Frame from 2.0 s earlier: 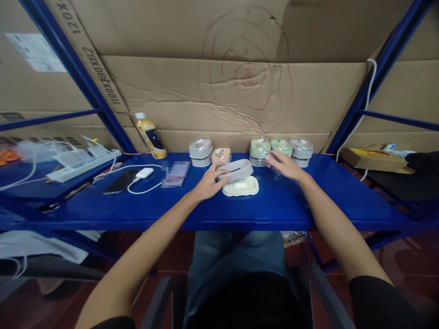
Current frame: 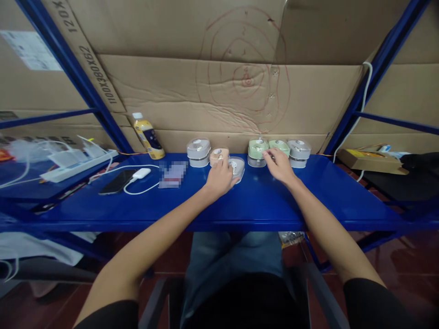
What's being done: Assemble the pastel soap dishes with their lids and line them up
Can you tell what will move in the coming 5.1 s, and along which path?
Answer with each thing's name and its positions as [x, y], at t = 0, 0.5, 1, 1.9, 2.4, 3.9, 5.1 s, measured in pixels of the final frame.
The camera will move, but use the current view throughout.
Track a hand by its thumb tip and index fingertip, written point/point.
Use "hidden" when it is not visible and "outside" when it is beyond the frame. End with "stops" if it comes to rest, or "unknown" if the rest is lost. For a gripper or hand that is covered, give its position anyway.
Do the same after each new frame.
grey soap dish: [236, 170] [241, 158] stops
peach soap dish: [219, 155] [219, 155] [219, 170] [242, 186] [220, 171] [237, 187] [220, 158]
clear plastic lid: hidden hidden hidden [268, 159] [267, 157] [238, 182] hidden
left hand: [238, 179]/[230, 169] [243, 162]/[236, 152] [229, 180]/[221, 168] [239, 198]/[245, 185] [219, 177]/[221, 174] [235, 203]/[232, 174] [212, 150]/[195, 139]
right hand: [262, 152]/[261, 156] [261, 153]/[261, 163] [260, 153]/[261, 164] [259, 161]/[261, 156] [262, 157]/[263, 154] [240, 204]/[231, 174] [246, 173]/[245, 170]

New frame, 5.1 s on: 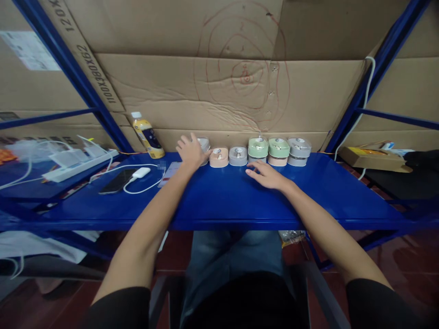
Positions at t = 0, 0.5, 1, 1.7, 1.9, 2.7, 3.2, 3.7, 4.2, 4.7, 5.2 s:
grey soap dish: [202, 146] [216, 146] [240, 185] [214, 170] [212, 175] [239, 186] [237, 187] [230, 144] [239, 149] stops
clear plastic lid: hidden hidden [244, 173] [263, 158] [263, 158] [241, 181] [240, 181] hidden hidden hidden hidden
left hand: [212, 149]/[195, 138] [217, 159]/[208, 139] [238, 202]/[238, 166] [214, 179]/[212, 173] [213, 183]/[211, 177] [240, 204]/[234, 167] [236, 203]/[236, 172] [235, 153]/[220, 139] [245, 163]/[229, 137] [238, 158]/[224, 139] [208, 161]/[200, 151]
right hand: [245, 172]/[245, 169] [245, 170]/[246, 157] [243, 188]/[240, 162] [257, 163]/[260, 155] [256, 164]/[260, 155] [241, 200]/[231, 175] [239, 197]/[231, 173] [280, 140]/[270, 148] [272, 144]/[264, 152] stops

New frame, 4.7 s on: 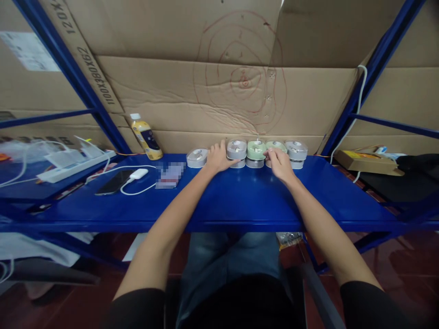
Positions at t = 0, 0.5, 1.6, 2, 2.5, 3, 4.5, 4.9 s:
grey soap dish: [197, 158] [199, 157] [237, 189] [230, 170] [235, 185] [236, 187] [205, 146] [217, 149]
clear plastic lid: hidden hidden [248, 170] [263, 160] [265, 154] [243, 178] hidden hidden
left hand: [236, 160]/[223, 141] [207, 162]/[198, 153] [231, 202]/[236, 175] [225, 181]/[227, 176] [231, 194]/[234, 187] [234, 203]/[233, 172] [212, 156]/[195, 145] [223, 149]/[205, 145]
right hand: [268, 147]/[261, 157] [268, 147]/[261, 158] [248, 181]/[246, 163] [257, 162]/[260, 157] [263, 154]/[262, 154] [244, 190]/[239, 170] [304, 140]/[298, 144] [310, 141]/[300, 148]

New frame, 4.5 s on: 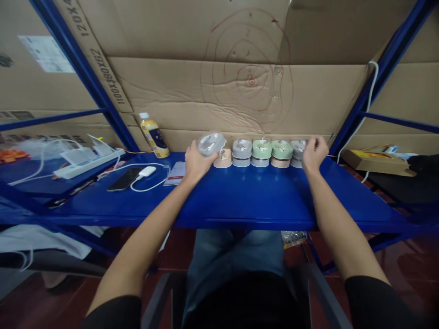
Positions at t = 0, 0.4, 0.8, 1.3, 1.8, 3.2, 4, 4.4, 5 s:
grey soap dish: [241, 162] [241, 162] [236, 162] [222, 162] stops
peach soap dish: [223, 160] [223, 160] [218, 162] [203, 162] stops
grey soap dish: [242, 148] [242, 148] [236, 148] [221, 148] stops
grey soap dish: [211, 144] [222, 148] [217, 148] [203, 148] stops
green soap dish: [262, 148] [262, 148] [256, 148] [241, 148] stops
grey soap dish: [260, 162] [260, 162] [255, 162] [241, 162] stops
green soap dish: [282, 149] [282, 149] [275, 149] [262, 149] stops
peach soap dish: [280, 163] [280, 163] [274, 163] [260, 163] stops
grey soap dish: [299, 149] [299, 149] [295, 149] [281, 148] [287, 143] [246, 183] [235, 168] [245, 180] [247, 182]
grey soap dish: [297, 163] [297, 163] [293, 163] [279, 162] [279, 156] stops
clear plastic lid: hidden hidden hidden hidden hidden [270, 162] [272, 171] [273, 169] [252, 175]
left hand: [217, 155]/[200, 143] [228, 148]/[210, 143] [214, 144]/[208, 143] [196, 144]/[193, 143] [195, 142]/[190, 137] [246, 195]/[247, 180] [232, 174]/[231, 174] [244, 190]/[244, 184] [244, 198]/[243, 165]
right hand: [310, 138]/[304, 143] [316, 140]/[305, 147] [309, 143]/[299, 148] [278, 153]/[290, 141] [282, 152]/[294, 137] [264, 172]/[261, 161] [269, 184]/[266, 171] [265, 177]/[267, 166] [252, 188]/[247, 166]

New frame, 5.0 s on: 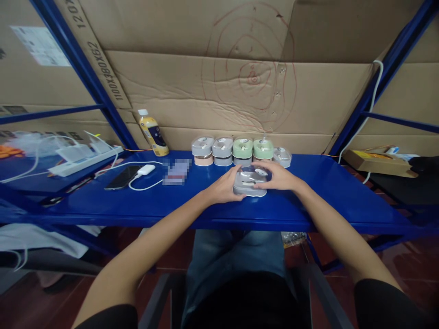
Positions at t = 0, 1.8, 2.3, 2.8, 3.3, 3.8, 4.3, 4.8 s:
grey soap dish: [250, 182] hidden [300, 157] stops
grey soap dish: [282, 156] [282, 156] [281, 161] [271, 180] [247, 185] [235, 165] [247, 183] [249, 184]
clear plastic lid: hidden hidden hidden hidden [262, 168] [273, 166] [276, 163] [250, 180]
left hand: [245, 198]/[244, 164] [245, 192]/[243, 174] [245, 191]/[244, 175] [247, 198]/[244, 167] [245, 194]/[248, 174] [232, 168]/[231, 170] [243, 193]/[246, 180] [246, 200]/[242, 162]

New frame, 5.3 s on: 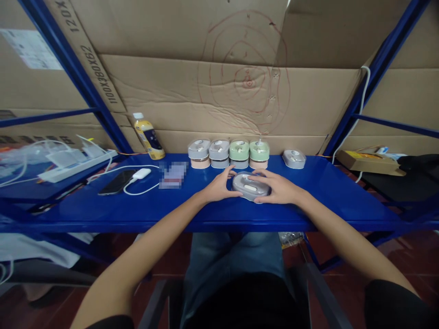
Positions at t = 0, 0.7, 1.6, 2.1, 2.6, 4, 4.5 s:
green soap dish: [259, 150] [259, 150] [251, 181] [244, 184] stops
grey soap dish: [250, 186] [278, 159] stops
clear plastic lid: hidden hidden [251, 175] [246, 178] [269, 157] [264, 159] [244, 180]
left hand: [242, 195]/[237, 166] [238, 185]/[237, 172] [237, 187]/[239, 168] [243, 198]/[239, 168] [241, 193]/[243, 182] [241, 198]/[239, 176] [244, 198]/[236, 165]
right hand: [256, 203]/[246, 179] [268, 165]/[278, 154] [266, 191]/[256, 169] [251, 197]/[239, 170] [262, 159]/[261, 153] [257, 165]/[258, 157] [239, 198]/[232, 174]

